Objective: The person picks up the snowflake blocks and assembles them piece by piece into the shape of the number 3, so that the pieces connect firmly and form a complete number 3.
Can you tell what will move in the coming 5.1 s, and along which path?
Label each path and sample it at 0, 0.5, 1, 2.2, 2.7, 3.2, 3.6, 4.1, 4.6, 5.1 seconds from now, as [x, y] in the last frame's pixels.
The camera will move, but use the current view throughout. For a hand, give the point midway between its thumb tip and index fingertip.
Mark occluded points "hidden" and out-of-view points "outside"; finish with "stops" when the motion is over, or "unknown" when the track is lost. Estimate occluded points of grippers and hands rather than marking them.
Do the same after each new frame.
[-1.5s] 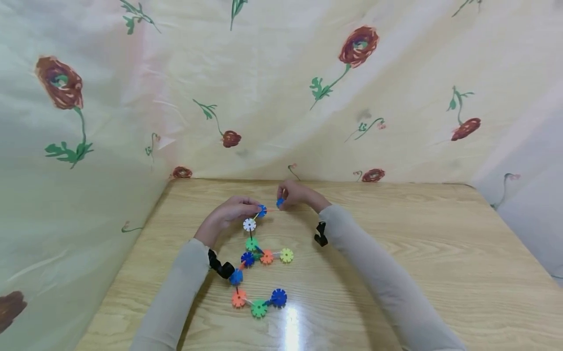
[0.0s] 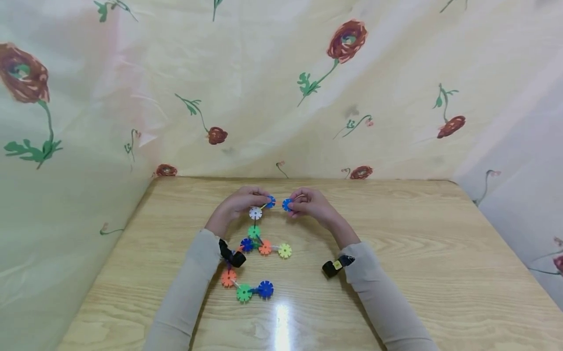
multicolored snowflake block assembly: [254, 241] [254, 241] [255, 241] [255, 241] [255, 241] [254, 240] [255, 241] [255, 241] [257, 237] [265, 226]
blue snowflake block: [288, 205] [288, 203] [288, 203] [288, 204] [288, 203] [288, 203] [288, 203] [288, 203] [289, 201] [301, 195]
left hand: [280, 199] [283, 201] [284, 201] [285, 202] [285, 201] [285, 201] [286, 202] [286, 201] [278, 201] [263, 217]
right hand: [298, 203] [299, 201] [298, 201] [298, 202] [298, 201] [298, 201] [297, 201] [297, 201] [299, 199] [310, 192]

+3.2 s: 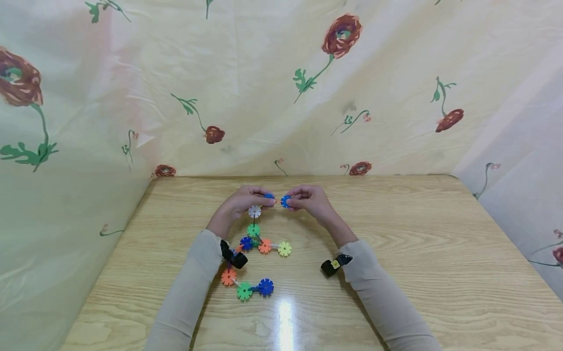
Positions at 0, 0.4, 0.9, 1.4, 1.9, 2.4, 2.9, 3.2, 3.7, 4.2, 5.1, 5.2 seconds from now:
multicolored snowflake block assembly: [253, 239] [254, 239] [255, 239] [256, 236] [264, 224] [270, 222] [276, 219] [282, 218] [292, 217] stops
blue snowflake block: [286, 201] [286, 201] [286, 201] [288, 199] [299, 193] [307, 191] [316, 198] [327, 208] [335, 227] [335, 236] stops
left hand: [284, 199] [285, 200] [285, 199] [276, 199] [262, 215] [255, 231] [261, 219] [267, 211] [278, 205] [282, 203] [259, 210] [256, 216]
right hand: [296, 199] [296, 199] [296, 199] [298, 196] [309, 190] [316, 188] [325, 196] [336, 209] [345, 229] [346, 238] [350, 217] [349, 215]

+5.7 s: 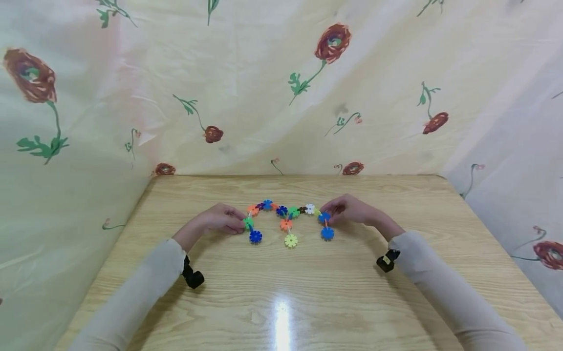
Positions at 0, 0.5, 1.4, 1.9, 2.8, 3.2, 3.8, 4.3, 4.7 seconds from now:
multicolored snowflake block assembly: [288, 214] [297, 212] [308, 213] [308, 214] [309, 216] [309, 217] [306, 216] stops
blue snowflake block: [327, 233] [323, 245] [317, 254] [317, 253] [306, 256] [297, 256] [289, 254] stops
left hand: [254, 222] [266, 210] [281, 198] [276, 205] [280, 207] [282, 202] stops
right hand: [334, 218] [341, 231] [343, 245] [341, 226] [338, 234] [334, 239] [329, 240] stops

